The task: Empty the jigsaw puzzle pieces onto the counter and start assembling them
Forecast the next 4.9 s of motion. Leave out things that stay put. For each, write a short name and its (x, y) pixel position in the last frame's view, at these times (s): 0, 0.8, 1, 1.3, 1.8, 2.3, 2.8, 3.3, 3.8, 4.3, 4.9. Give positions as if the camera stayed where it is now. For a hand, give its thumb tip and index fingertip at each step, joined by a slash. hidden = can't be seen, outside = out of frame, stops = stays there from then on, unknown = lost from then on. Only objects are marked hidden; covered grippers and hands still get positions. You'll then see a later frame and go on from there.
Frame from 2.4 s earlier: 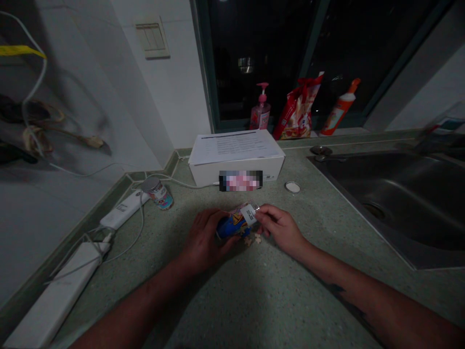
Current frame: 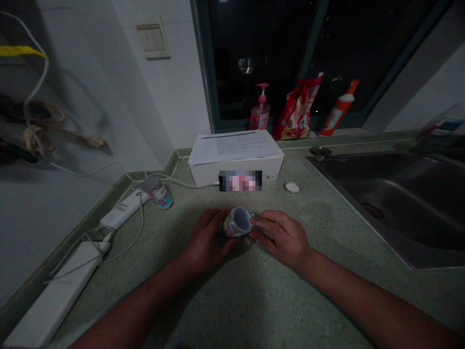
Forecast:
left hand: (236, 236)/(234, 214) (228, 231)/(225, 210) (229, 231)/(224, 210) (229, 233)/(221, 212) (226, 239)/(230, 228) (223, 228)/(225, 217) (222, 226)/(223, 211) (222, 227)/(221, 215) (228, 228)/(226, 210) stops
right hand: (251, 233)/(247, 224) (252, 218)/(242, 207) (249, 216)/(241, 211) (251, 215)/(243, 214) (250, 221)/(242, 213) (250, 226)/(243, 220) (248, 229)/(248, 229) (249, 233)/(244, 209) (252, 228)/(244, 209) (247, 232)/(238, 223) (246, 235)/(251, 235)

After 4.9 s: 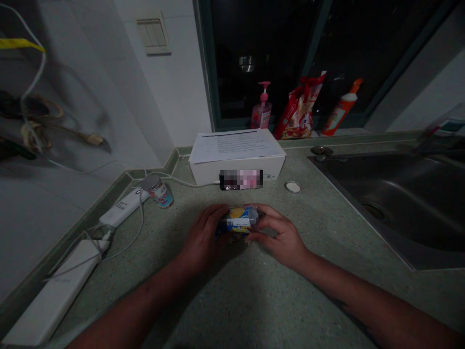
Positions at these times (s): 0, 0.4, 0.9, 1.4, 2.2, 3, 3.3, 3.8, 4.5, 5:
left hand: (226, 229)/(228, 209) (231, 232)/(226, 209) (226, 227)/(227, 210) (222, 225)/(225, 211) (227, 230)/(225, 210) (228, 220)/(222, 209) (225, 217)/(229, 217) (227, 220)/(233, 219) (231, 227)/(230, 216) (234, 232)/(232, 217)
right hand: (247, 235)/(252, 235) (254, 228)/(250, 205) (252, 227)/(245, 212) (251, 227)/(244, 224) (255, 222)/(245, 220) (257, 219)/(249, 208) (259, 228)/(252, 208) (257, 233)/(248, 212) (255, 239)/(248, 219) (257, 242)/(253, 223)

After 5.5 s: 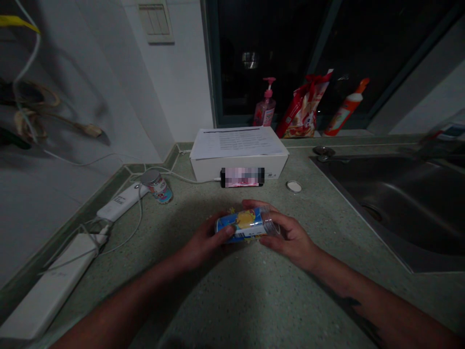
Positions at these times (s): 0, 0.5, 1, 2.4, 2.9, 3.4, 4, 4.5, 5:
clear puzzle jar with blue picture insert: (243, 224) (242, 226) (241, 222) (234, 226) (232, 230) (237, 227) (237, 224) (235, 219) (237, 217)
right hand: (259, 242)/(252, 226) (257, 240)/(251, 228) (256, 230)/(247, 226) (256, 220)/(250, 223) (256, 223)/(247, 228) (257, 222)/(251, 226) (260, 220)/(256, 226) (258, 217)/(251, 219) (259, 224)/(245, 226)

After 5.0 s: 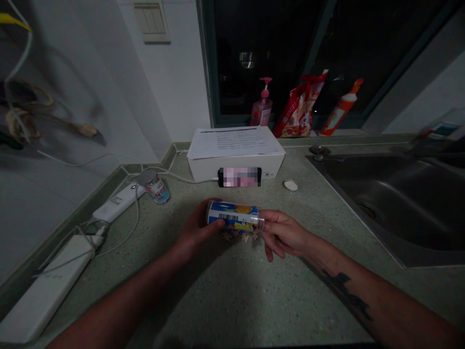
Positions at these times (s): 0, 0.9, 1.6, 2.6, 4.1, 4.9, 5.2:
clear puzzle jar with blue picture insert: (234, 216) (233, 212) (234, 214) (234, 213) (227, 228) (231, 223) (233, 224)
left hand: (224, 220)/(219, 204) (223, 215)/(217, 203) (225, 217)/(220, 206) (227, 226)/(220, 203) (235, 249)/(223, 210) (233, 238)/(223, 209) (229, 235)/(224, 211)
right hand: (256, 222)/(243, 225) (260, 211)/(242, 209) (257, 225)/(245, 219) (262, 213)/(252, 222) (244, 224)/(238, 226) (241, 237)/(236, 214) (244, 234)/(237, 210)

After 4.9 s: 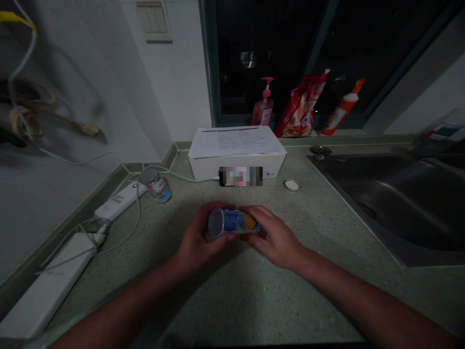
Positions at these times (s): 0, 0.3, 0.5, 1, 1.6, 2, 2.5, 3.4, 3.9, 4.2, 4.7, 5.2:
clear puzzle jar with blue picture insert: (232, 222) (234, 222) (235, 223) (233, 222) (226, 211) (225, 213) (223, 209) (225, 213) (225, 212) (225, 211) stops
left hand: (234, 237)/(225, 207) (230, 233)/(225, 209) (235, 233)/(229, 212) (234, 234)/(226, 209) (222, 213)/(214, 203) (222, 213)/(214, 203) (220, 209)/(214, 202) (221, 212)/(215, 205) (222, 212)/(215, 203) (228, 222)/(214, 194) (221, 220)/(206, 195) (221, 220)/(205, 194)
right hand: (242, 236)/(237, 213) (245, 232)/(238, 209) (246, 231)/(240, 211) (246, 227)/(241, 205) (260, 212)/(255, 215) (259, 214)/(251, 218) (260, 215)/(247, 214) (260, 214)/(247, 221) (261, 215)/(243, 213) (259, 213)/(242, 212) (251, 218)/(240, 219) (253, 219)/(243, 219)

